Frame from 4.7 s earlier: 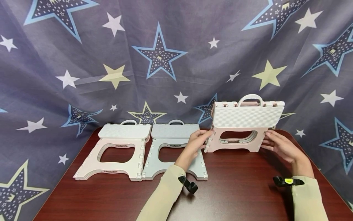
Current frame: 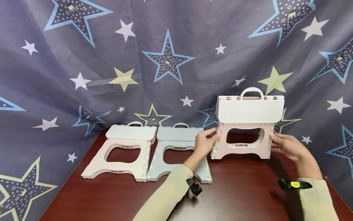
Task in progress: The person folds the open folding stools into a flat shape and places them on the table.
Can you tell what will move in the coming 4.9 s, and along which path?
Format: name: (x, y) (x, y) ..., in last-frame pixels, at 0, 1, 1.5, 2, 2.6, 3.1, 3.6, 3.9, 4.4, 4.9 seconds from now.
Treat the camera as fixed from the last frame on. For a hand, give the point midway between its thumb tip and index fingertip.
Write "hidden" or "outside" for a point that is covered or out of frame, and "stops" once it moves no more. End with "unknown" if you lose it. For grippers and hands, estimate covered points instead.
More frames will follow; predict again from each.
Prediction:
pink and white folding stool: (247, 126) (245, 128) (244, 132) (242, 135) (243, 139) (243, 140) (242, 143) (241, 144) stops
left hand: (214, 130) (212, 130) (213, 135) (213, 139) (213, 143) (214, 145) (212, 149) stops
right hand: (261, 134) (263, 137) (263, 141) (262, 144) (263, 147) (264, 149) (263, 151) (262, 152) stops

